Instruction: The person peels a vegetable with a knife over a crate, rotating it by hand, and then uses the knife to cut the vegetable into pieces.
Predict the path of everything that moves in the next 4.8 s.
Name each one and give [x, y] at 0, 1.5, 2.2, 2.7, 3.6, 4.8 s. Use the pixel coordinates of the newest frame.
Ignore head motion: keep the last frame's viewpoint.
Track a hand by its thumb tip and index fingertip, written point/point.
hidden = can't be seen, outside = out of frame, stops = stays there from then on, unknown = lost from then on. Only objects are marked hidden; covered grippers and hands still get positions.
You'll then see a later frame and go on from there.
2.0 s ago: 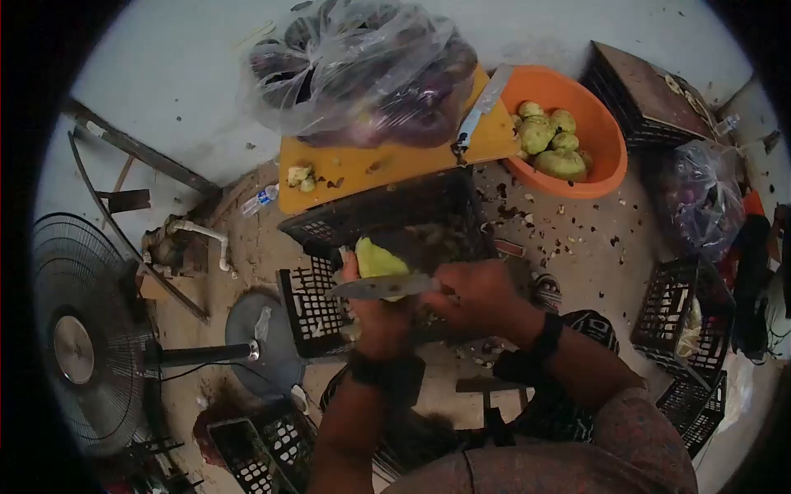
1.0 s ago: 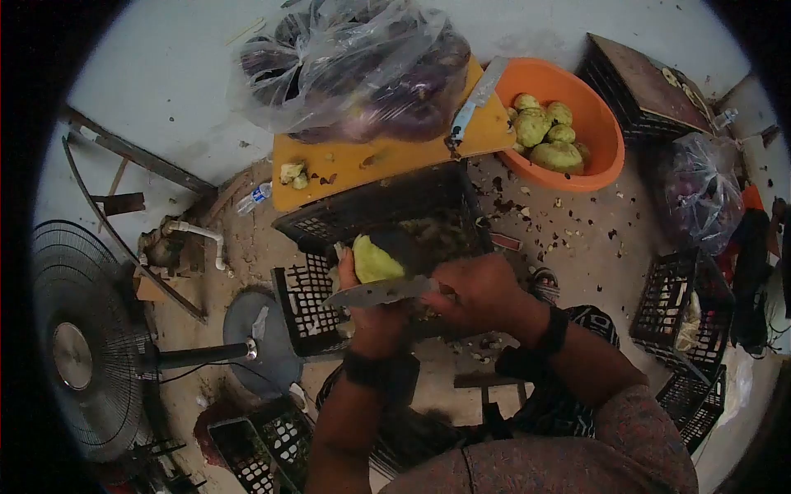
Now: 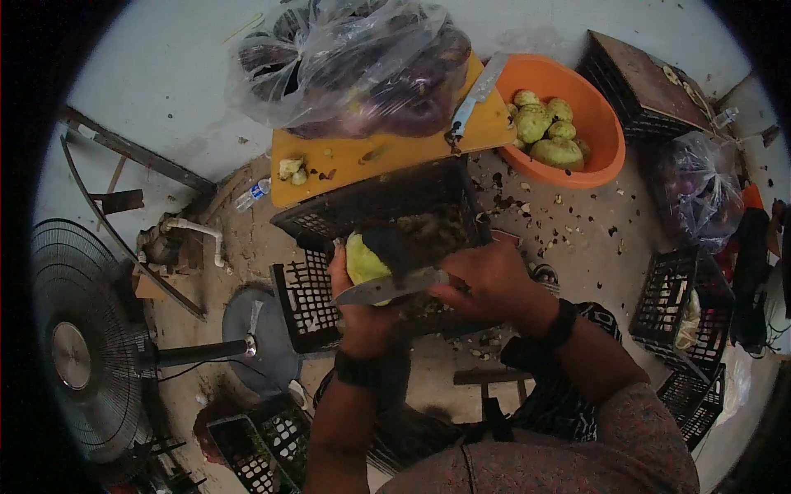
partly peeled eggplant: [378, 261] [403, 275] [408, 273] [406, 276] [406, 282] [398, 266]
left hand: [335, 248]/[371, 228] [367, 250]/[393, 241] [371, 248]/[398, 240] [377, 253]/[401, 241] [363, 247]/[399, 240] [348, 245]/[387, 235]
right hand: [433, 297]/[455, 280] [449, 291]/[469, 273] [449, 294]/[466, 282] [450, 290]/[468, 274] [452, 287]/[474, 278] [440, 306]/[458, 291]

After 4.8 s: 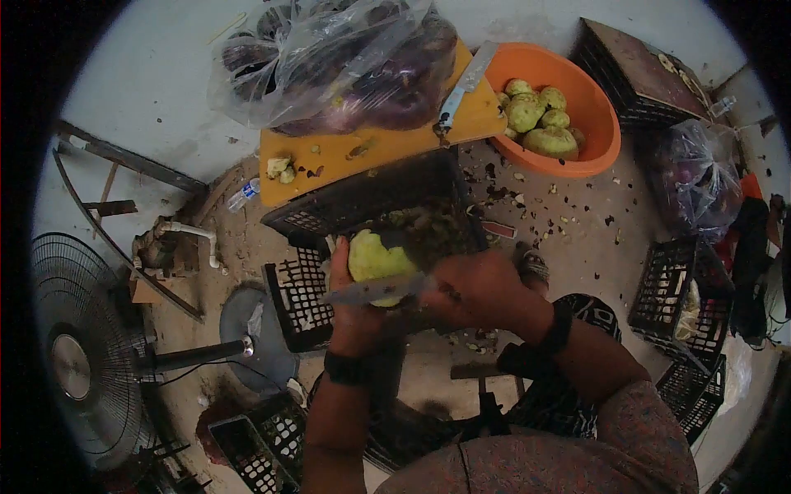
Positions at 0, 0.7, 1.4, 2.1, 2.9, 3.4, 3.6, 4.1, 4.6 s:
partly peeled eggplant: [382, 266] [393, 276] [387, 281] [388, 291] [389, 277] [393, 284] stops
pointed steel knife with dark handle: [391, 288] [392, 280] [399, 283] [402, 289] [398, 316] [398, 296] [400, 286] [398, 296] [403, 301]
left hand: [330, 246]/[370, 234] [355, 247]/[380, 240] [338, 247]/[374, 240] [349, 251]/[390, 244] stops
right hand: [426, 306]/[445, 290] [426, 297]/[447, 284] [436, 292]/[456, 279] [437, 297]/[458, 281] [430, 319]/[449, 302] [433, 305]/[451, 293] [436, 300]/[455, 286] [433, 303]/[453, 289] [438, 307]/[459, 293]

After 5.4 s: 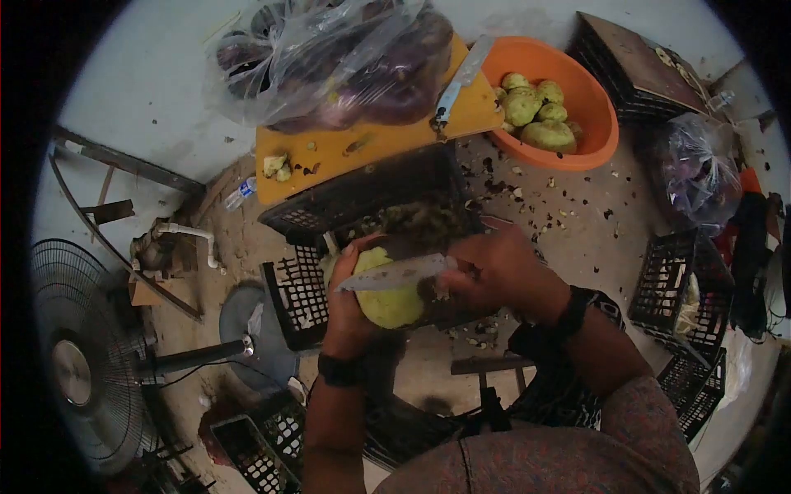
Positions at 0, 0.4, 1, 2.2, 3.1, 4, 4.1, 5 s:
partly peeled eggplant: [391, 284] [389, 278] [392, 269] [394, 275] [386, 275] [398, 286] [400, 285] [385, 263]
pointed steel knife with dark handle: [405, 272] [399, 300] [402, 308] [407, 274] [413, 254] [417, 262] [416, 264] [414, 226]
left hand: [347, 247]/[379, 237] [346, 242]/[376, 232] [346, 237]/[380, 225] [351, 242]/[380, 231] [377, 252]/[382, 229] [366, 248]/[397, 236] [370, 246]/[399, 237] [345, 238]/[383, 227]
right hand: [442, 283]/[463, 271] [437, 308]/[455, 293] [438, 310]/[457, 295] [440, 282]/[458, 270] [448, 266]/[468, 258] [451, 271]/[471, 262] [452, 273]/[472, 264] [444, 254]/[456, 248]

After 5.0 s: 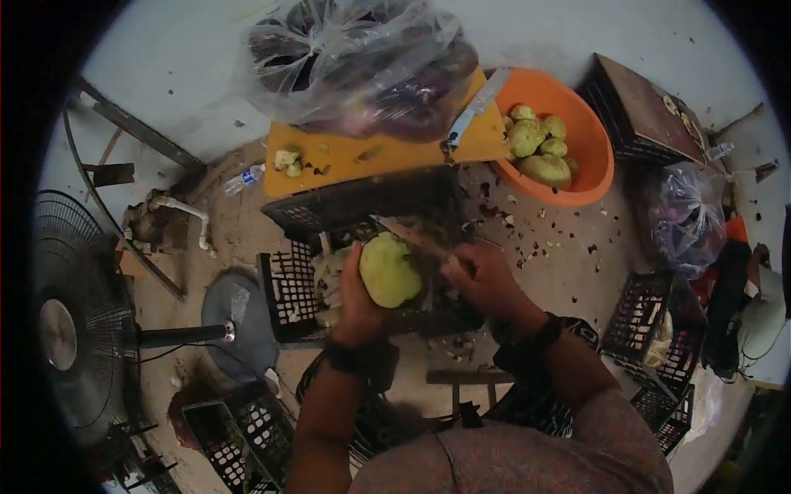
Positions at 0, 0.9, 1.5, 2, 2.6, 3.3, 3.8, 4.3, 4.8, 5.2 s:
partly peeled eggplant: [391, 270] [388, 252] [391, 257] [391, 262] [389, 262] [400, 267] [406, 272] [410, 270] [404, 274] [398, 262]
pointed steel knife with dark handle: [419, 241] [408, 270] [399, 275] [407, 279] [406, 273] [408, 283] [414, 281] [416, 271] [416, 276] [423, 269]
left hand: [357, 243]/[392, 237] [349, 239]/[385, 227] [357, 246]/[391, 234] [350, 250]/[389, 236] [349, 256]/[386, 238] [419, 283]/[390, 245] [420, 286]/[391, 244] [378, 251]/[410, 245] [363, 253]/[396, 244] [356, 252]/[385, 234]
right hand: [443, 269]/[453, 265] [435, 287]/[446, 275] [428, 293]/[441, 284] [436, 293]/[446, 284] [438, 288]/[451, 284] [442, 297]/[456, 287] [450, 291]/[462, 279] [444, 289]/[461, 283] [454, 286]/[467, 279] [447, 295]/[458, 291]

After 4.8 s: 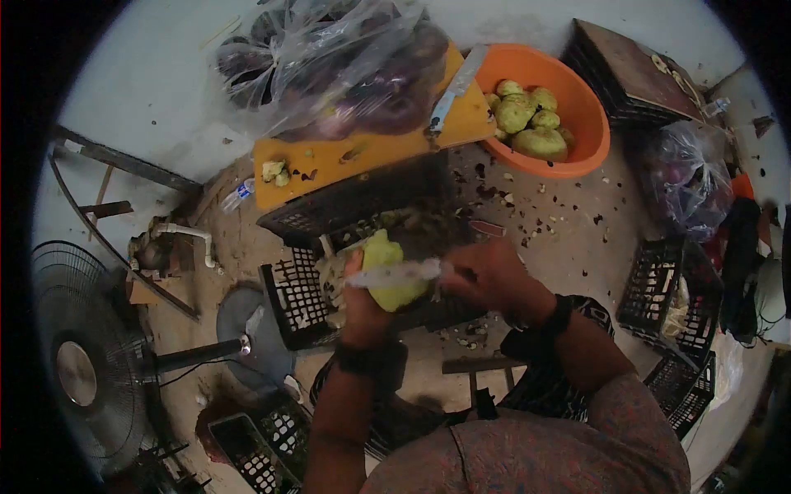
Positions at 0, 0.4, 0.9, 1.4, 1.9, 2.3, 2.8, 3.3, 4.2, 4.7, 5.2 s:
pointed steel knife with dark handle: [405, 272] [410, 264] [430, 196] [400, 242] [397, 266] [398, 263] [396, 272] [404, 271] [399, 276] [397, 287] [395, 292]
right hand: [445, 278]/[458, 269] [438, 288]/[450, 282] [451, 236]/[459, 240] [442, 267]/[436, 253] [430, 281]/[447, 275] [432, 279]/[449, 274] [430, 285]/[449, 276] [438, 281]/[455, 271] [435, 287]/[449, 274] [430, 296]/[445, 283] [430, 301]/[448, 284]

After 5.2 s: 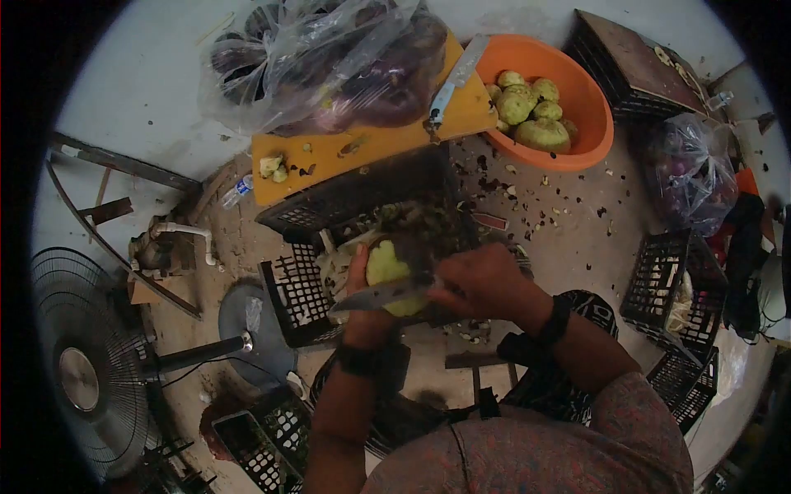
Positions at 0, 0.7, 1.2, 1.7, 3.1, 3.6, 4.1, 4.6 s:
left hand: [358, 249]/[395, 238] [359, 254]/[390, 242] [365, 245]/[389, 238] [367, 252]/[392, 240] [369, 252]/[397, 243] [366, 254]/[392, 242] [373, 254]/[396, 242] [361, 258]/[389, 244]

